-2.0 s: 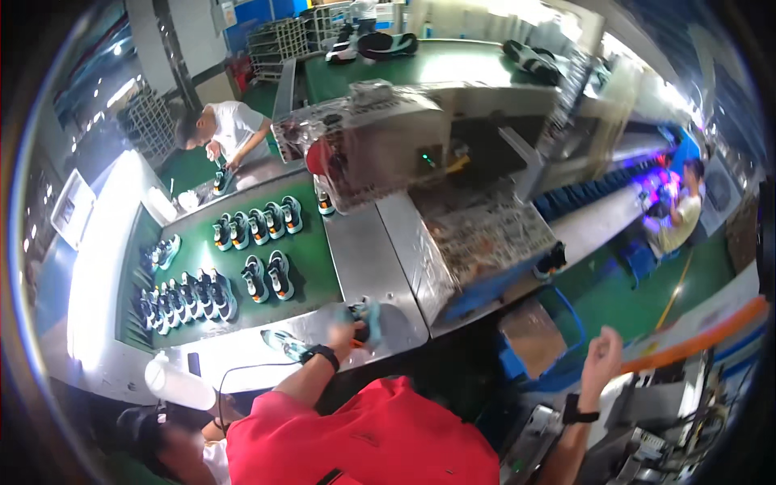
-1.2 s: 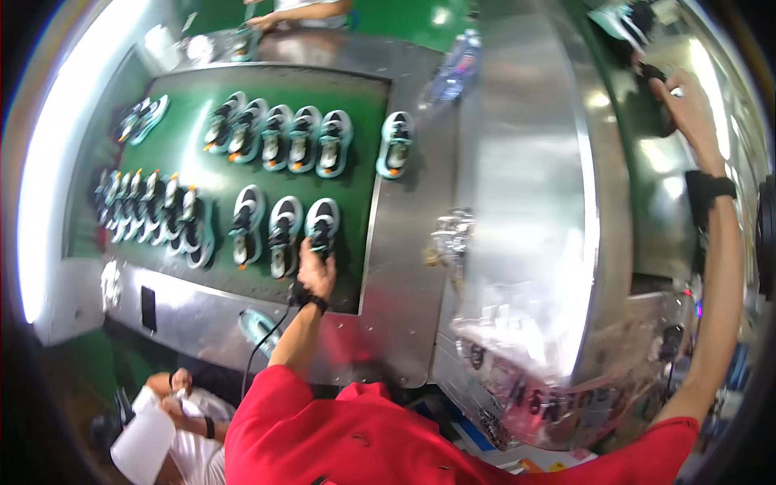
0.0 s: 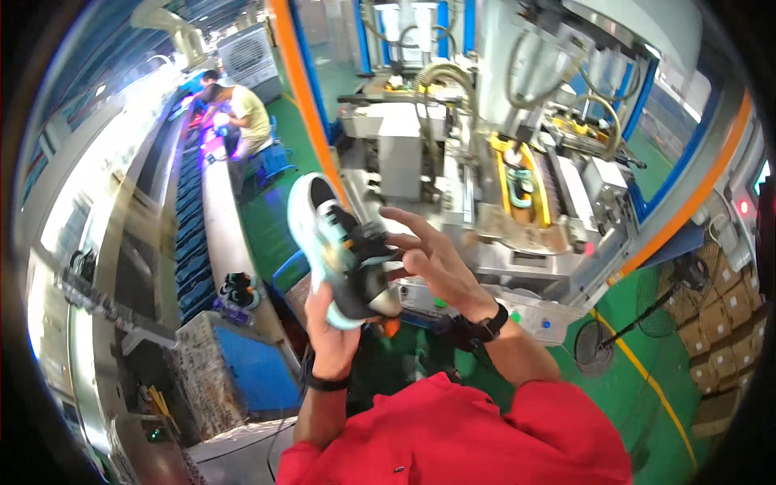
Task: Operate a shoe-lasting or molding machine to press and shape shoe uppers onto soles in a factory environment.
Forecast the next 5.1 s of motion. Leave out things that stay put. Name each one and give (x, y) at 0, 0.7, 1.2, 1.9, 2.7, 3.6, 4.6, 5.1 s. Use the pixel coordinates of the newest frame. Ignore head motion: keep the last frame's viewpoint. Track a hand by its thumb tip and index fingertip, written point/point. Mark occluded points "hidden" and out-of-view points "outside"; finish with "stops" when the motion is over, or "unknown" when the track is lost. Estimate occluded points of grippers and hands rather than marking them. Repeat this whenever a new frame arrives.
black and turquoise sneaker: (339, 252) (596, 232) (515, 170) (492, 172) hidden hidden hidden hidden
black and turquoise sneaker: (520, 183) (504, 165) (482, 167) (350, 302) (314, 479) outside hidden hidden
black and turquoise sneaker: hidden hidden hidden hidden hidden hidden (168, 333) (543, 241)
left hand: (322, 284)/(333, 253) (507, 190)/(486, 175) (467, 211)/(465, 210) (354, 338)/(353, 336) (321, 472)/(327, 470) outside (205, 367)/(189, 331) (509, 233)/(502, 226)
right hand: (401, 254)/(385, 213) (607, 245)/(617, 233) (522, 163)/(532, 161) (445, 255)/(443, 250) (222, 285)/(209, 282) unknown

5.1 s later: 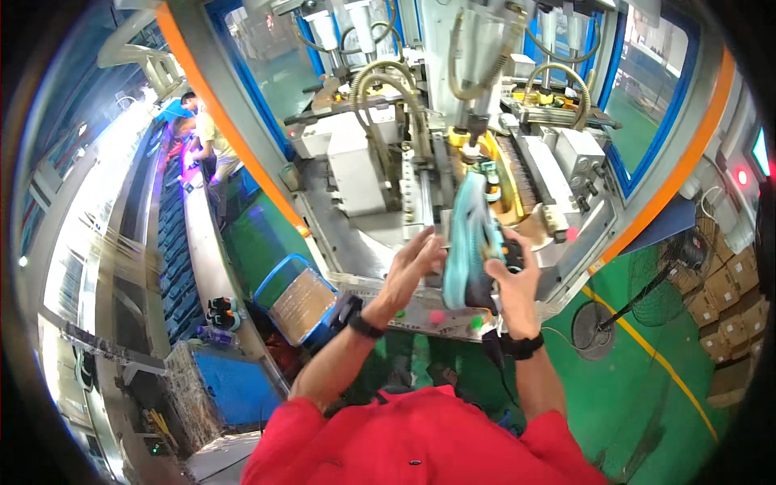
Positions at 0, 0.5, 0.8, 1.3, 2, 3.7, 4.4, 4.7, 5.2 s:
black and turquoise sneaker: (475, 245) (585, 277) (568, 206) (457, 173) (453, 173) hidden hidden hidden hidden
black and turquoise sneaker: (490, 181) (451, 163) (441, 171) (310, 239) (312, 376) outside hidden hidden hidden
black and turquoise sneaker: hidden hidden hidden hidden (94, 427) hidden (144, 392) (285, 296) (531, 237)
left hand: (433, 241)/(434, 230) (459, 181)/(439, 168) (444, 178)/(442, 177) (308, 291)/(309, 282) (327, 388)/(331, 383) outside (172, 423)/(171, 384) (281, 317)/(282, 289) (453, 188)/(440, 185)
right hand: (485, 261)/(503, 235) (592, 281)/(609, 266) (574, 199)/(586, 186) (455, 161)/(465, 154) (395, 298)/(391, 293) unknown

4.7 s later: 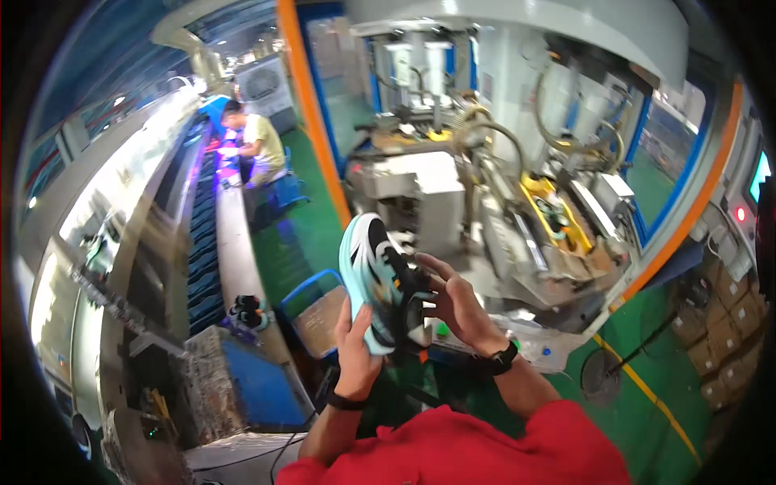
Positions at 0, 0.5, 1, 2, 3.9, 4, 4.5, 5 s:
black and turquoise sneaker: (382, 285) (577, 262) (600, 224) (499, 198) hidden hidden hidden hidden
black and turquoise sneaker: (555, 215) (555, 215) (507, 158) (379, 291) outside outside outside hidden
left hand: (369, 307)/(368, 282) (508, 220)/(493, 218) (500, 210)/(497, 212) (366, 312)/(365, 309) (318, 481)/(318, 481) outside outside (281, 484)/(281, 474)
right hand: (446, 276)/(418, 259) (585, 275)/(593, 260) (612, 232)/(618, 221) (441, 294)/(443, 288) (320, 150)/(311, 138) (232, 191)/(221, 178) unknown

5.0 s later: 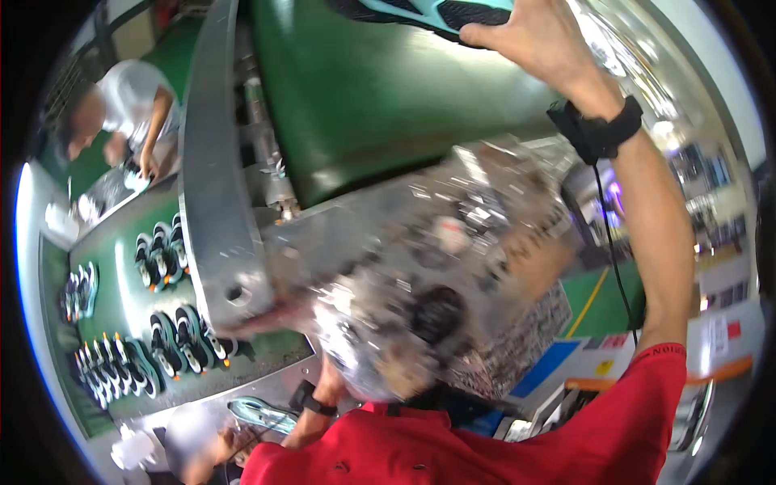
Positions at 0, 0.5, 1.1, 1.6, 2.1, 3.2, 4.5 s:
black and turquoise sneaker: (424, 15) (610, 429) outside outside outside outside hidden
black and turquoise sneaker: hidden outside outside (562, 480) outside (547, 458) (372, 422)
left hand: (350, 347)/(361, 343) (594, 422)/(589, 423) outside (550, 482)/(557, 472) (558, 482)/(555, 474) (530, 455)/(526, 452) (369, 417)/(363, 414)
right hand: (472, 27)/outside (617, 417)/(645, 410) outside outside outside (532, 471)/(538, 471) unknown

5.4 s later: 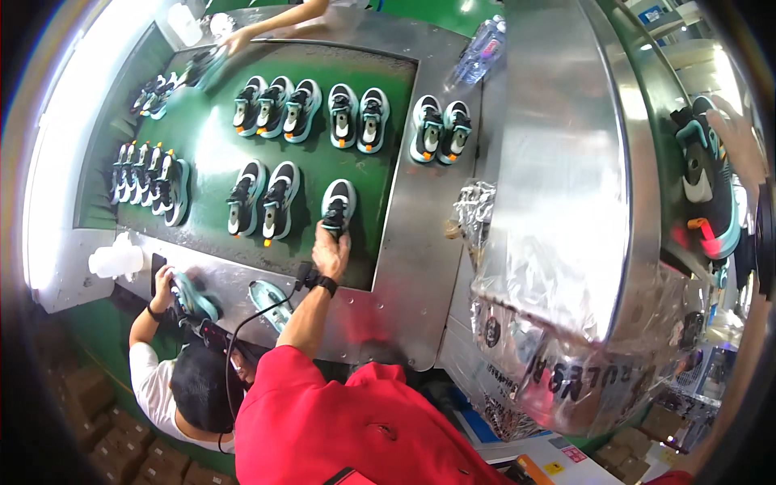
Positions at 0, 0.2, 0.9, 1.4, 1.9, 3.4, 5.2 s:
black and turquoise sneaker: hidden hidden hidden outside outside outside (393, 407)
black and turquoise sneaker: (337, 210) (334, 208) (320, 202) stops
black and turquoise sneaker: (709, 179) (711, 183) hidden outside outside outside hidden
left hand: (346, 235)/(329, 219) (339, 233)/(321, 216) (471, 383)/(480, 362) outside outside outside (376, 357)/(371, 352)
right hand: (712, 118)/(716, 101) (716, 157)/(715, 101) unknown

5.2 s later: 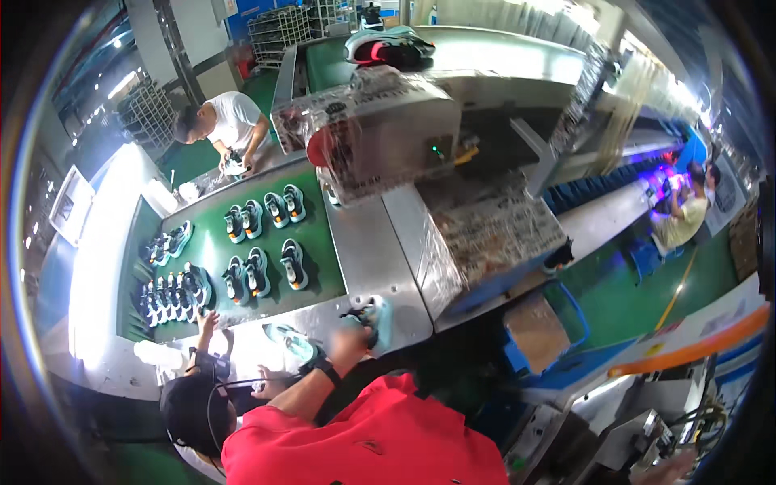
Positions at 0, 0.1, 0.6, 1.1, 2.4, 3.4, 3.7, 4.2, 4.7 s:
black and turquoise sneaker: (369, 324) (344, 302) (309, 205) (299, 198) stops
black and turquoise sneaker: hidden hidden hidden hidden outside (599, 407) (545, 405) (455, 376) (336, 244)
black and turquoise sneaker: (388, 48) (388, 48) (388, 48) (406, 18) outside outside outside hidden hidden
left hand: (368, 329)/(365, 330) (345, 304)/(340, 308) (312, 209)/(307, 211) (390, 272)/(394, 279) outside/(611, 480) (585, 412)/(588, 399) (534, 411)/(534, 405) (441, 384)/(441, 379) (335, 251)/(335, 253)

